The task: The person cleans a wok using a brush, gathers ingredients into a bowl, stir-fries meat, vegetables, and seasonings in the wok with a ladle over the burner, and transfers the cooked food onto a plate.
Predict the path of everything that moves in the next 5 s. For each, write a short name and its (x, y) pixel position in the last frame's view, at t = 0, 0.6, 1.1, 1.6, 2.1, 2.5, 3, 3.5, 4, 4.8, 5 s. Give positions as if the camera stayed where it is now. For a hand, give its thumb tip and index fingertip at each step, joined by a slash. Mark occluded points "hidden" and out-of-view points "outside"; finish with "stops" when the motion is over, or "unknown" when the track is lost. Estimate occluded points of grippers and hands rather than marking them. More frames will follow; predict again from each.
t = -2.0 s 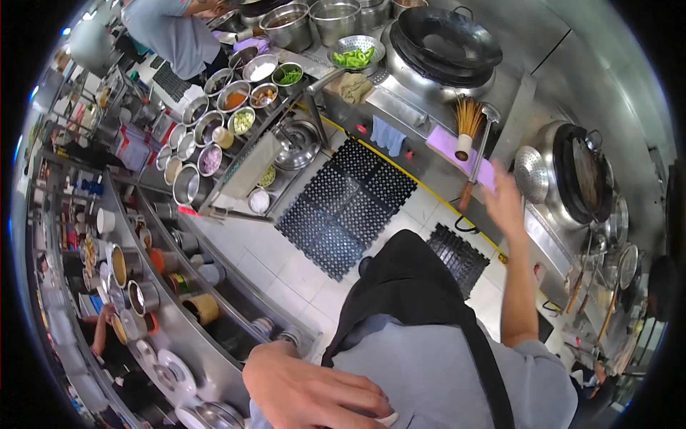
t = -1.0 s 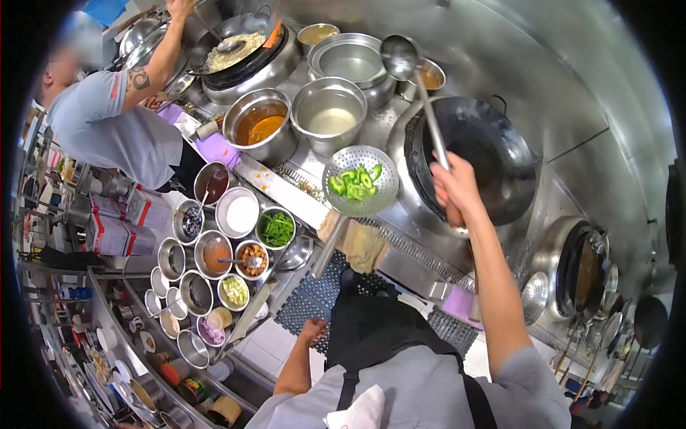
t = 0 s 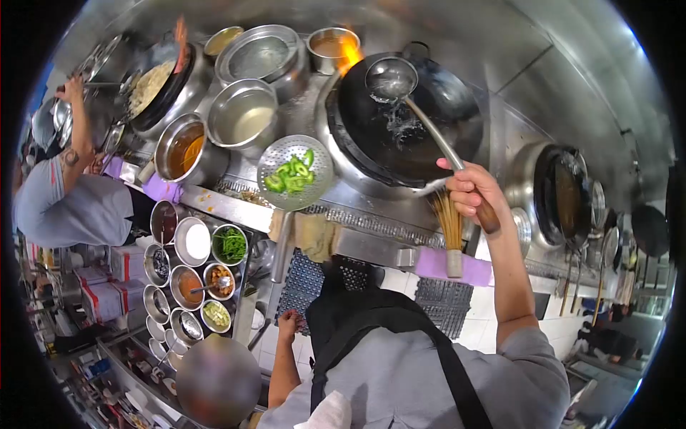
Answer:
long steel ladle with wooden grip: (431, 129) (486, 235) (470, 248) stops
bamboo wok brush: (451, 231) (451, 231) (453, 232) (472, 157) (415, 149) (424, 157) (401, 157) (502, 212) (525, 220) (422, 165) (471, 171)
black wok: (413, 116) (413, 116) (414, 117) (405, 116) (405, 116) (405, 116) (405, 116) (393, 124) (413, 129) (442, 123) (391, 132)
left hand: (296, 313)/(296, 311) (369, 264)/(370, 260) (422, 187)/(416, 187) (375, 244)/(373, 227) (300, 294)/(295, 279) (299, 279)/(296, 264) (370, 246)/(371, 244) (335, 144)/(326, 159) (398, 145)/(383, 167) (455, 198)/(438, 203) (356, 157)/(346, 175)
right hand: (459, 175)/(443, 163) (473, 296)/(485, 280) (445, 268)/(465, 246) (492, 222)/(504, 178) (450, 166)/(438, 143) (459, 170)/(444, 144) (435, 186)/(427, 163) (497, 257)/(519, 235) (523, 250)/(531, 234) (413, 210)/(435, 171) (472, 210)/(484, 184)

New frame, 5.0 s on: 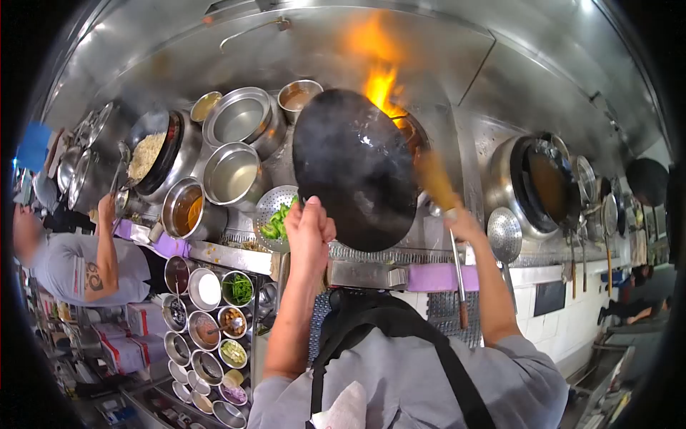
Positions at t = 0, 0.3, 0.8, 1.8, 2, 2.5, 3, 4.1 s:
long steel ladle with wooden grip: (457, 261) (457, 261) (457, 261) (457, 261) (457, 261) (455, 254) (411, 260) (454, 249)
bamboo wok brush: (438, 186) (404, 153) (362, 148) (367, 179) (445, 96) (476, 157) (455, 198) (428, 248)
black wok: (355, 169) (368, 156) (375, 151) stops
left hand: (314, 198)/(309, 214) (344, 198)/(347, 212) (386, 211)/(381, 213) (387, 212)/(381, 214) (390, 221)/(386, 217) (460, 309)/(462, 307) (394, 320)/(387, 323) (403, 310)/(404, 296)
right hand: (443, 221)/(451, 194) (436, 194)/(429, 155) (377, 169)/(378, 155) (390, 195)/(382, 175) (445, 127)/(447, 102) (482, 171)/(485, 159) (469, 213)/(467, 202) (448, 253)/(447, 253)

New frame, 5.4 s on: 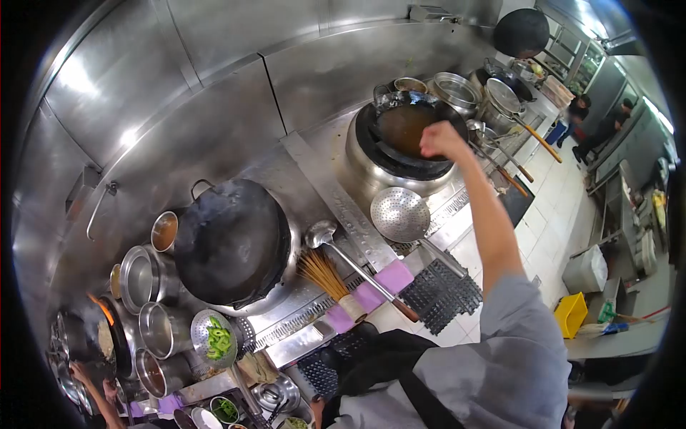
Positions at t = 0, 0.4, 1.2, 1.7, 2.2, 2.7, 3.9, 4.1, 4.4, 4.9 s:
long steel ladle with wooden grip: (359, 268) (359, 268) (170, 343) (159, 373) (178, 341) (249, 248) hidden hidden hidden hidden
left hand: (327, 392)/(323, 392) (328, 394)/(329, 395) (329, 409)/(332, 408) (309, 421)/(310, 420) (315, 381)/(312, 375) (354, 340)/(347, 328) outside outside outside outside
right hand: (424, 142)/(421, 139) (401, 290)/(400, 280) (211, 375)/(205, 366) (171, 386)/(173, 385) (208, 374)/(204, 369) (292, 286)/(277, 269) outside outside outside outside

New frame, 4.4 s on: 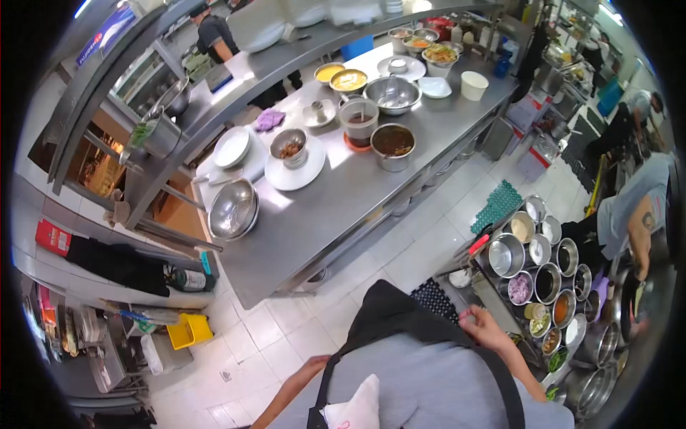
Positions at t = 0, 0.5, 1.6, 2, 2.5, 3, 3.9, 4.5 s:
small steel bowl: (289, 147) (289, 147) (469, 343) (489, 359) (499, 342) (508, 339) (509, 344) (511, 343)
brown meat pieces: (290, 150) (290, 150) (470, 344) (489, 358) (499, 340) (508, 338) (509, 344) (512, 342)
handful of pale green vegetable chunks: hidden hidden hidden hidden hidden hidden (537, 312) (504, 349)
left hand: (333, 359)/(337, 360) (296, 207)/(296, 206) (457, 334)/(458, 333) (479, 352)/(479, 351) (488, 337)/(487, 335) (497, 336)/(497, 334) (498, 343)/(498, 341) (501, 342)/(501, 340)
right hand: (459, 323)/(460, 320) (402, 264)/(406, 263) (483, 391)/(485, 389) (538, 347)/(541, 342) (536, 314)/(541, 310) (537, 316)/(537, 313) (534, 319)/(532, 317) (565, 329)/(567, 330)

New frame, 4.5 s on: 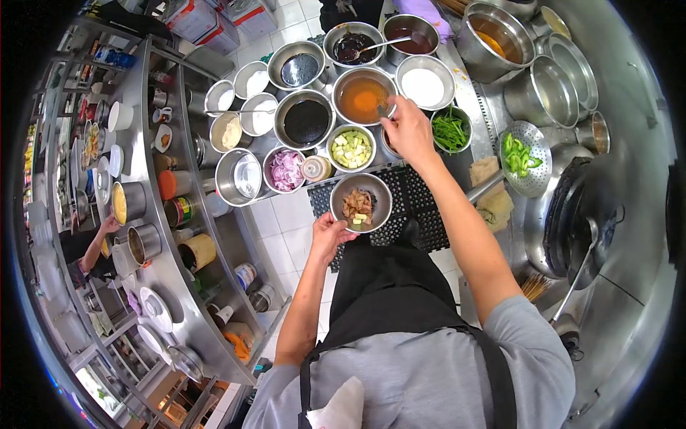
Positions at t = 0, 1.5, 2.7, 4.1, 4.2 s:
long steel ladle with wooden grip: (578, 273) (578, 273) (580, 261) (560, 284) (556, 286)
small steel bowl: (360, 203) (370, 211) (439, 249) (628, 251) (610, 263)
brown meat pieces: (357, 204) (365, 212) (428, 226) (593, 236) (593, 236)
small metal spoon: (384, 112) (402, 146) hidden hidden hidden
handful of pale green vegetable chunks: (360, 219) (365, 224) (417, 243) hidden hidden
left hand: (344, 221)/(344, 218) (351, 227)/(350, 223) (406, 235)/(408, 228) (602, 227)/(605, 226) (586, 235)/(589, 233)
right hand: (385, 120)/(392, 113) (420, 144)/(414, 145) (555, 276)/(567, 274) (530, 346)/(543, 337) (528, 344)/(541, 335)

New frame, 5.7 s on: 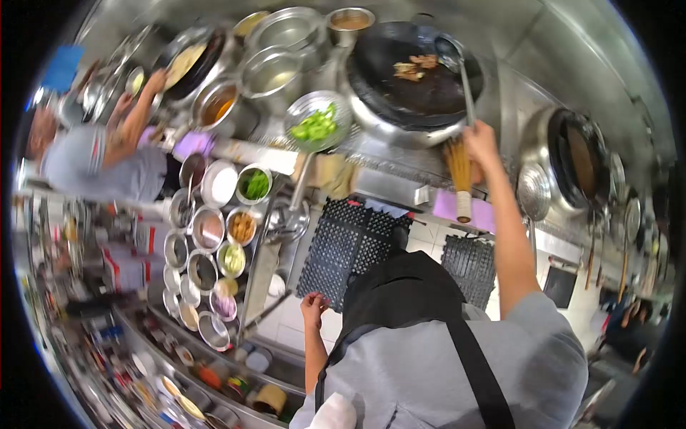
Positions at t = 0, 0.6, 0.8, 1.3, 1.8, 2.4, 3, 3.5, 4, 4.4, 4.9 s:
long steel ladle with wooden grip: (467, 97) (463, 82) (450, 85) (464, 85) (437, 74) (455, 116) (447, 76) (432, 109) (378, 108) (226, 215) (228, 218)
perforated steel skimmer: (318, 121) (318, 121) (318, 121) (318, 121) (319, 109) (372, 50) (323, 52) (316, 113) (309, 123) stops
sliced green peppers: (315, 125) (315, 125) (315, 125) (315, 125) (314, 115) (369, 60) (402, 77) stops
brown meat pieces: (415, 68) (413, 68) (410, 68) (411, 67) (397, 73) (401, 80) (401, 80) hidden hidden hidden hidden
left hand: (319, 295)/(318, 293) (328, 269)/(331, 270) (314, 258)/(318, 259) (290, 188)/(300, 190) (293, 191)/(298, 183) (352, 128)/(342, 106) (308, 139)/(305, 119) (299, 181)/(303, 177) (322, 218)/(327, 212) (330, 278)/(336, 281) (336, 279)/(342, 281)
right hand: (465, 128)/(467, 128) (464, 119)/(466, 112) (453, 119)/(456, 114) (456, 122)/(457, 122) (446, 112)/(444, 110) (465, 180)/(473, 161) (445, 110)/(445, 111) (459, 167)/(461, 143) (397, 184)/(396, 172) (264, 226)/(258, 215) (263, 231)/(258, 229)

